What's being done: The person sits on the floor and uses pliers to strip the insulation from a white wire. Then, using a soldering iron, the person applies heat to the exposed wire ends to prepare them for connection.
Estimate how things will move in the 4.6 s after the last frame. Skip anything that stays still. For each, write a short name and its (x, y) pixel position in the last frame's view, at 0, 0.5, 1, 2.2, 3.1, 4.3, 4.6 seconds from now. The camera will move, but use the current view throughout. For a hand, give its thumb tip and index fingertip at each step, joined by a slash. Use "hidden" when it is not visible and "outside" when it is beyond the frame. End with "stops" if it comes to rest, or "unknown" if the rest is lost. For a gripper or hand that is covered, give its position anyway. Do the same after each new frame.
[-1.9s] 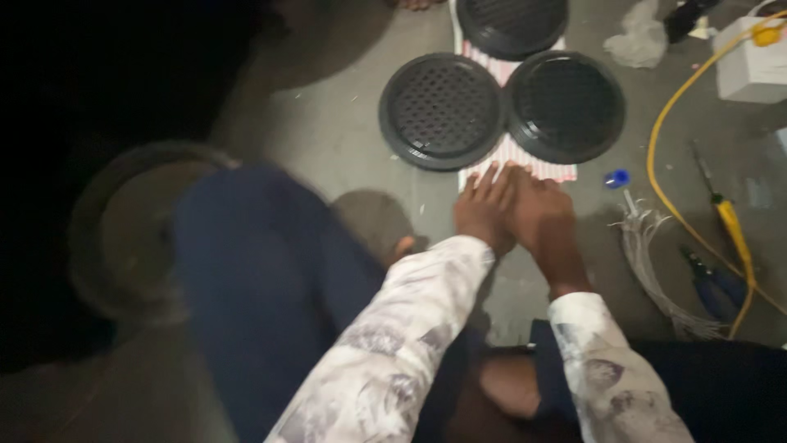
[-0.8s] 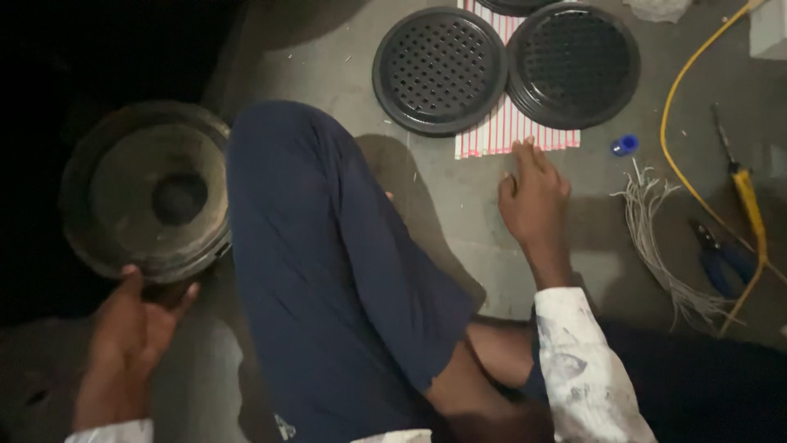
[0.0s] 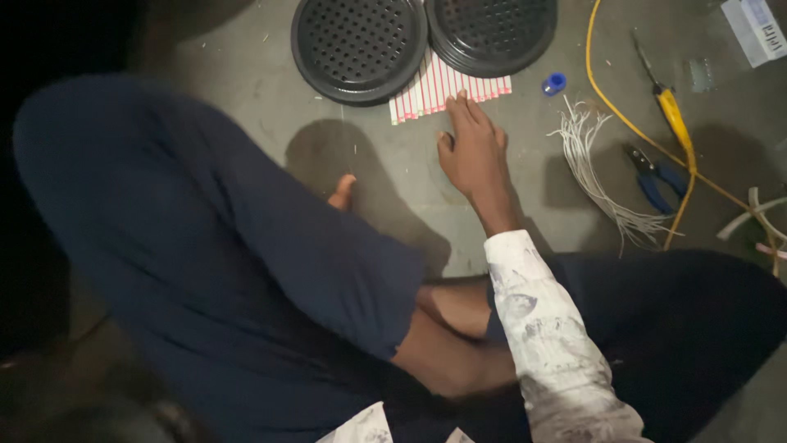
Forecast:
left hand: (50, 320)/(48, 309) (211, 136)/(181, 73) (455, 148)/(450, 92) (442, 162)/(424, 105) (447, 179)/(439, 110) (457, 180)/(448, 104) (461, 176)/(460, 104)
right hand: (445, 136)/(452, 98) (454, 140)/(456, 110) (465, 132)/(462, 94) (446, 132)/(449, 97) (453, 140)/(458, 98) (463, 134)/(472, 97) (471, 133)/(485, 97)

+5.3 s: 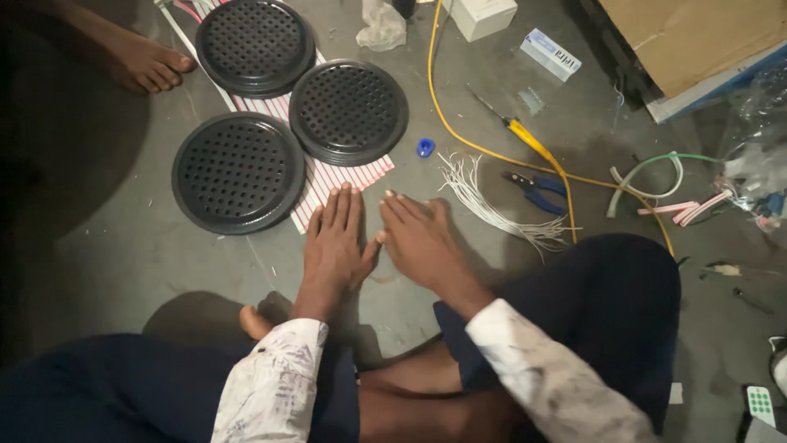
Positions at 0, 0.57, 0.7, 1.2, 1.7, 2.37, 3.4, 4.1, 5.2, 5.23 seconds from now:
left hand: (378, 235)/(353, 188) (392, 211)/(382, 169) (390, 219)/(380, 173) (359, 267)/(321, 219) (352, 273)/(316, 230) (330, 271)/(314, 221) (311, 214)/(309, 208) (309, 221)/(307, 197) (316, 217)/(309, 206) (317, 217)/(309, 205)
right hand: (383, 235)/(384, 208) (398, 240)/(398, 215) (396, 237)/(398, 216) (395, 238)/(394, 217) (394, 238)/(394, 218) (393, 238)/(392, 218) (388, 240)/(387, 220) stops

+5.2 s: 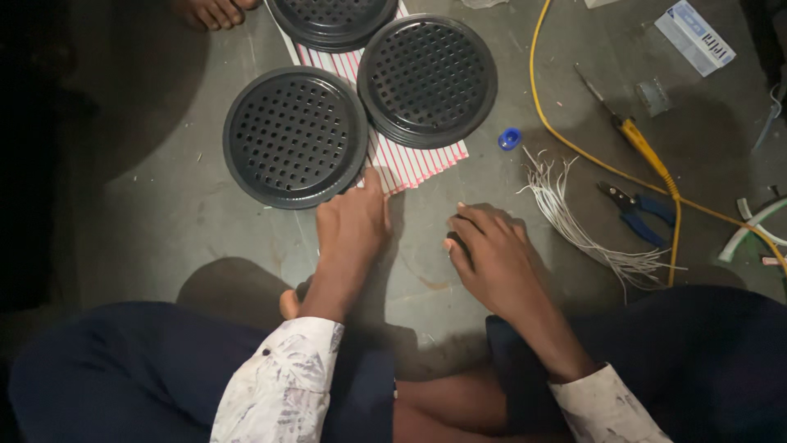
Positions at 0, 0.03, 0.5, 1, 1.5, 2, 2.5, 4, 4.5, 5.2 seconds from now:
left hand: (374, 202)/(369, 189) (375, 202)/(369, 187) (375, 198)/(370, 193) (378, 200)/(375, 196) (393, 206)/(372, 199) (371, 205)/(369, 198) (373, 209)/(371, 189) (381, 208)/(373, 201) (375, 203)/(371, 191) (373, 208)/(379, 167)
right hand: (450, 247)/(451, 223) (450, 247)/(451, 223) (449, 248)/(451, 226) (416, 226)/(420, 219) (417, 212)/(418, 204) (390, 220)/(384, 196) (384, 216)/(379, 197) (390, 206)/(380, 190) (391, 196)/(384, 184) (394, 209)/(389, 201)

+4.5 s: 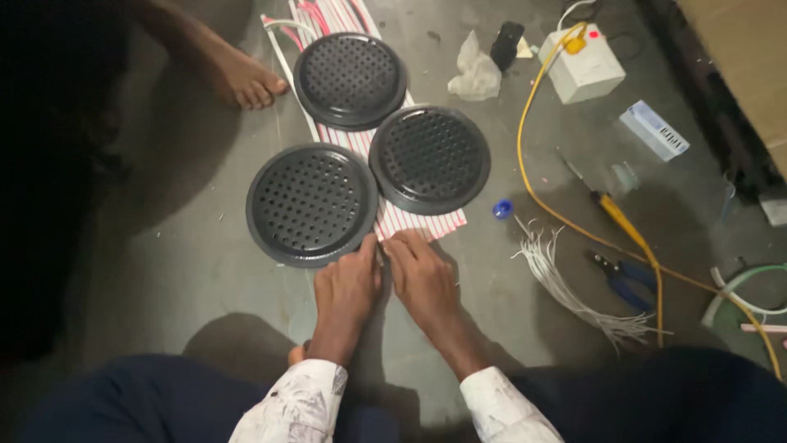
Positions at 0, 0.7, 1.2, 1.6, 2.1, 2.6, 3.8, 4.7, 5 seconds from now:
blue-handled cutting pliers: (623, 278) (623, 278) (623, 278) (623, 278) (611, 269) (606, 272) (451, 287) (430, 302) (426, 303)
white flat wire strip: (380, 234) (384, 231) (384, 256) (384, 253) (384, 252) (388, 259) (392, 253) (399, 252) (398, 251)
left hand: (374, 258)/(371, 246) (372, 262)/(379, 225) (367, 265)/(377, 225) (386, 260)/(379, 257) (390, 258)/(389, 269) (394, 265)/(392, 272) (399, 260)/(408, 257) (412, 268)/(408, 267) (415, 266)/(410, 265)
right hand: (391, 251)/(385, 241) (394, 263)/(389, 256) (405, 292)/(395, 283) (404, 290)/(397, 275) (610, 286)/(629, 263) (606, 290)/(623, 264) (444, 289)/(436, 270) (425, 309)/(434, 298) (422, 306)/(433, 310)

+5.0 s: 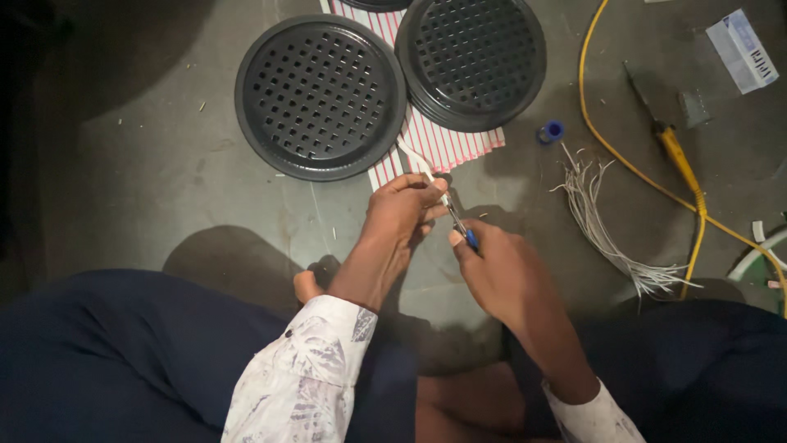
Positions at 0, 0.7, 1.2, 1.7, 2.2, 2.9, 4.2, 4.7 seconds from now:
blue-handled cutting pliers: (466, 233) (468, 226) (461, 228) (459, 232) (453, 229) (458, 240) (463, 227) (484, 181)
right hand: (454, 234)/(462, 239) (456, 235)/(475, 245) (453, 236)/(471, 232) (451, 241)/(464, 237) (443, 236)/(464, 242) (448, 244)/(467, 251) (451, 230)/(466, 237) (460, 181)/(465, 163)

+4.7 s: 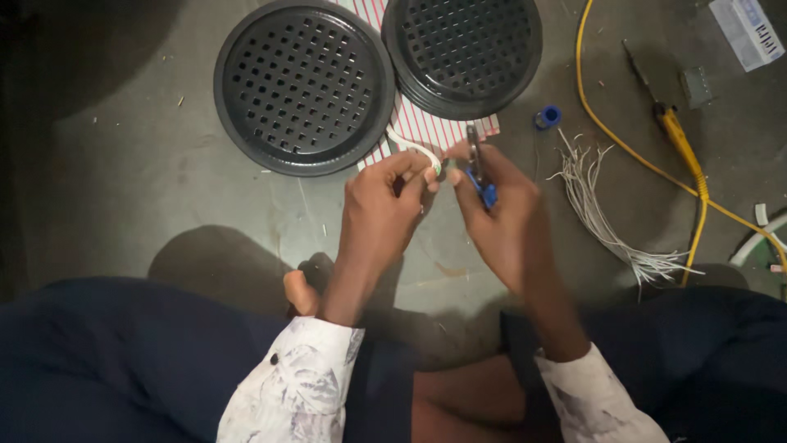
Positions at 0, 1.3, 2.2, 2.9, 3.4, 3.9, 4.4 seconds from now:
blue-handled cutting pliers: (481, 177) (463, 177) (466, 176) (463, 176) (476, 166) (457, 184) (451, 174)
white flat wire strip: (421, 150) (429, 165) (429, 165) (427, 166) stops
left hand: (427, 173)/(433, 177) (420, 170)/(421, 174) (421, 173)/(420, 168) (439, 171)/(430, 158) (422, 163)/(430, 151) (423, 166)/(425, 150) (423, 163)/(423, 157)
right hand: (453, 174)/(458, 155) (443, 171)/(448, 155) (444, 173)/(446, 164) (441, 168)/(453, 161) (448, 164)/(453, 157) (458, 199)/(463, 168) (460, 190)/(460, 152)

